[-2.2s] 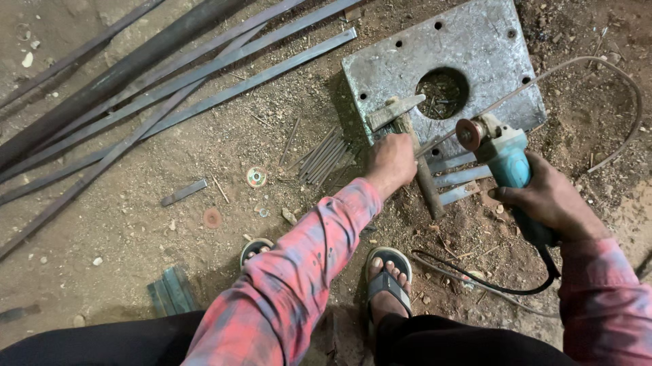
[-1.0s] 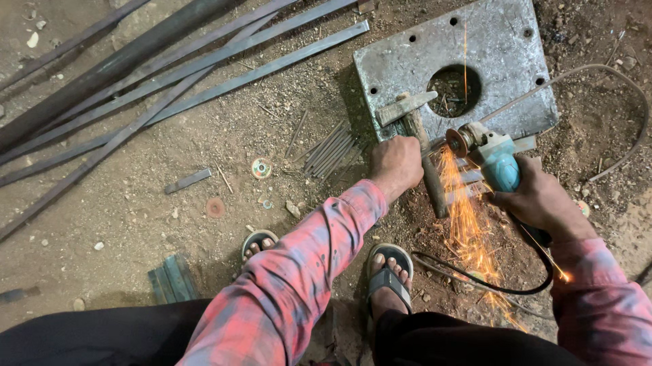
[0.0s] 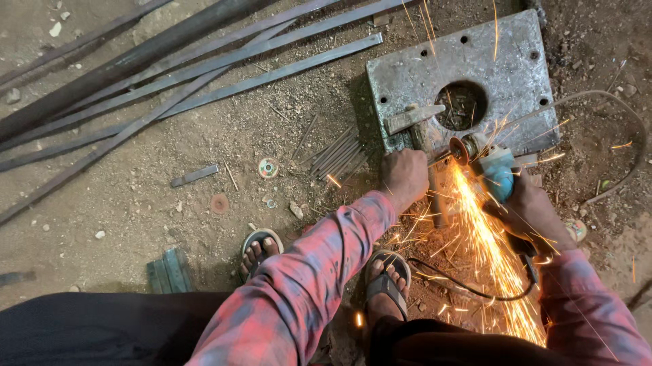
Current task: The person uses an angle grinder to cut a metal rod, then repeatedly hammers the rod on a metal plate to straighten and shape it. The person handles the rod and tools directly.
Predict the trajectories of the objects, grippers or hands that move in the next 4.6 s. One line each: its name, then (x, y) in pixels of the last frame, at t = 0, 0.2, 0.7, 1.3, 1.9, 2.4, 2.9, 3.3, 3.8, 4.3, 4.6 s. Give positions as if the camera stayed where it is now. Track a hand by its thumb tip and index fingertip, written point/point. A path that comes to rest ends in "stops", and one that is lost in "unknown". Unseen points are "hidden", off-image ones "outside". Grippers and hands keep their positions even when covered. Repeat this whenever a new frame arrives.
teal angle grinder: (496, 175) (496, 180) (497, 182) (493, 179) (494, 180) (616, 183) (586, 213) (560, 212) (589, 214) (603, 238) (591, 238)
long thin metal rod: (574, 97) (573, 97) (572, 96) (569, 92) (571, 95) (580, 75) (590, 55) stops
short metal rod piece: hidden hidden hidden hidden hidden hidden (438, 160) (440, 159) (368, 142) (480, 126) (497, 108)
left hand: (416, 176)/(412, 174) (416, 175)/(413, 177) (417, 175)/(412, 174) (413, 170)/(410, 173) (414, 173)/(407, 173) (426, 150)/(423, 153) (427, 168)/(420, 176) (438, 173)/(432, 176) (362, 153)/(358, 155) (470, 135)/(461, 134) (478, 125)/(466, 126)
right hand: (485, 206)/(505, 168) (484, 210)/(502, 168) (486, 208)/(510, 170) (483, 210)/(505, 175) (483, 211)/(506, 169) (573, 196)/(580, 192) (554, 222)/(580, 206) (534, 221)/(554, 206) (566, 230)/(587, 215) (574, 239)/(583, 232) (569, 238)/(570, 235)

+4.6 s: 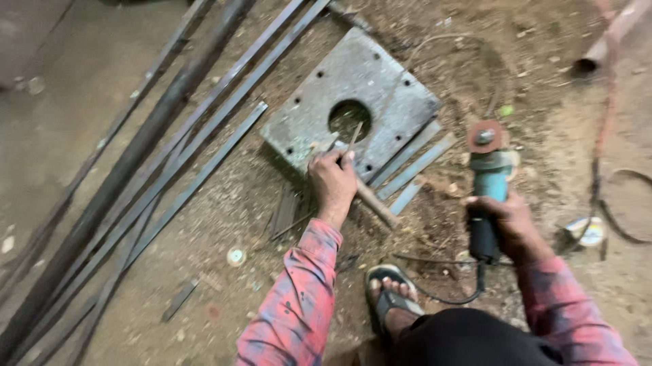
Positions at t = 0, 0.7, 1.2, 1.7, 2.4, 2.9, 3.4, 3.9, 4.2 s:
teal angle grinder: (488, 189) (458, 207) (467, 202) (492, 191) (557, 185) (539, 189) stops
long thin metal rod: (423, 44) (423, 44) (423, 44) (423, 44) (423, 44) (423, 68) (422, 87) (336, 88) (311, 136)
left hand: (350, 156)/(344, 161) (442, 277)/(447, 231) (441, 268)/(430, 233) (463, 268)/(444, 242) (381, 133)/(367, 124) (405, 128)/(402, 134) (400, 190)/(398, 193) (279, 194)/(288, 217) (251, 214)/(257, 234)
right hand: (472, 199)/(476, 194) (448, 211)/(447, 210) (453, 212)/(456, 204) (466, 204)/(493, 200) (530, 195)/(573, 196) (520, 164)/(535, 157) (516, 125)/(533, 121) (461, 93)/(445, 114) (382, 116)/(375, 115)

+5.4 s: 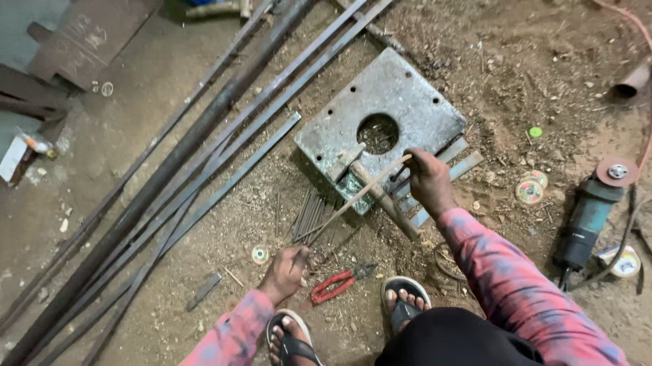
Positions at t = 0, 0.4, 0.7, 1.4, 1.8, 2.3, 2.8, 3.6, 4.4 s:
long thin metal rod: (359, 195) (356, 192) (346, 209) (342, 207) (323, 233) (343, 229) (302, 234) (347, 202) (320, 19)
left hand: (307, 245)/(307, 261) (300, 248)/(298, 261) (300, 252)/(300, 255) (282, 266)/(258, 299) (276, 274)/(278, 268) (300, 290)/(278, 325) (257, 268)/(257, 267) (238, 288)/(284, 260) (428, 22)/(438, 55)
right hand: (410, 157)/(407, 150) (409, 155)/(410, 148) (377, 175)/(394, 176) (384, 163)/(392, 179) (352, 235)/(356, 222) (375, 185)/(379, 192) (345, 227)/(360, 216) (289, 259)/(309, 243) (451, 106)/(451, 118)

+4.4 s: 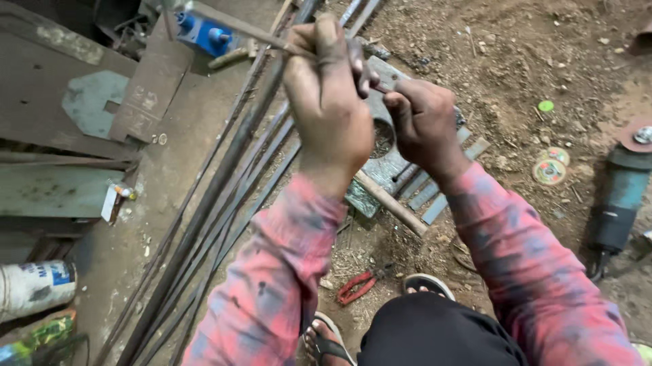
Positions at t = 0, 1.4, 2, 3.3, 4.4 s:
long thin metal rod: (290, 49) (398, 162) outside (211, 96) (334, 109)
left hand: (308, 35)/(334, 56) outside/(197, 346) outside (133, 197)/(186, 208) (207, 181)/(185, 151)
right hand: (373, 93)/(387, 104) outside (238, 211)/(222, 251) (286, 211)/(277, 213) (323, 128)/(300, 136)

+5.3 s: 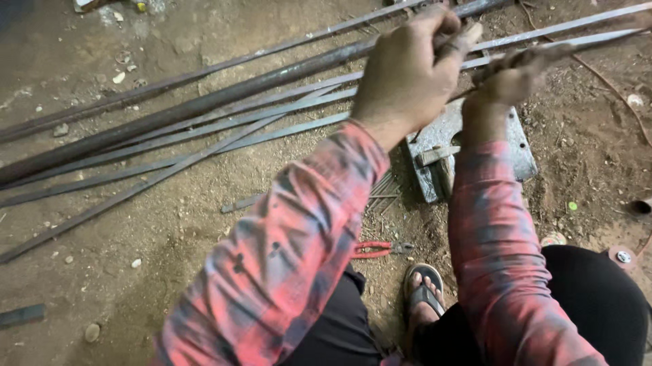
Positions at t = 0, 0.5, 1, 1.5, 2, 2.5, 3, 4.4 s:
long thin metal rod: (489, 81) (469, 15) (453, 24) outside outside outside (499, 132) (512, 137)
wooden-handled hammer: (445, 173) (445, 173) (445, 173) (445, 173) (445, 173) (445, 173) (515, 181) (606, 177)
left hand: (476, 30)/(457, 44) outside outside/(377, 14) outside/(409, 4) (564, 18)/outside outside (425, 156)/(414, 172) (451, 164)/(439, 169)
right hand: (567, 53)/(522, 66) (456, 34)/(431, 57) (441, 53)/(420, 80) outside unknown

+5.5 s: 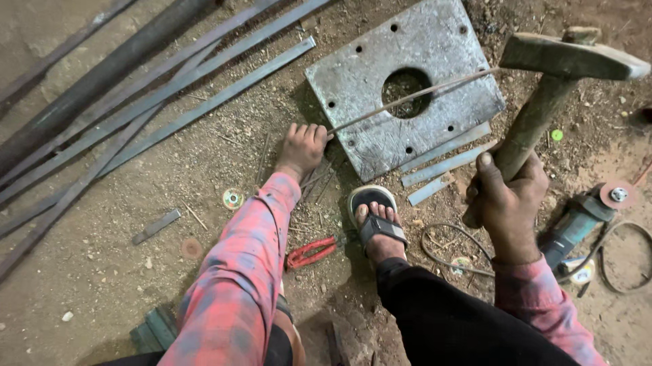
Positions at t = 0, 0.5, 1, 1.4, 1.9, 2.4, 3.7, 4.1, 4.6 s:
long thin metal rod: (410, 98) (490, 72) (418, 105) (410, 101) (422, 83) (414, 88) (415, 89) (421, 74) (435, 37)
wooden-handled hammer: (532, 120) (453, 133) (542, 127) (519, 137) (561, 119) (442, 122) (531, 94) (513, 112) (526, 99)
left hand: (327, 134)/(318, 136) (318, 144)/(324, 139) (341, 135)/(330, 138) (338, 131)/(327, 137) (332, 125)/(323, 130) (331, 123)/(324, 126) (339, 128)/(327, 137) (332, 119)/(324, 130) (350, 81)/(352, 72)
right hand: (485, 156)/(493, 153) (436, 173)/(448, 176) (490, 164)/(498, 162) (456, 163)/(460, 180) (498, 155)/(509, 157) (435, 147)/(443, 143) (489, 144)/(496, 144) (478, 152)/(483, 156) (485, 143)/(490, 146)

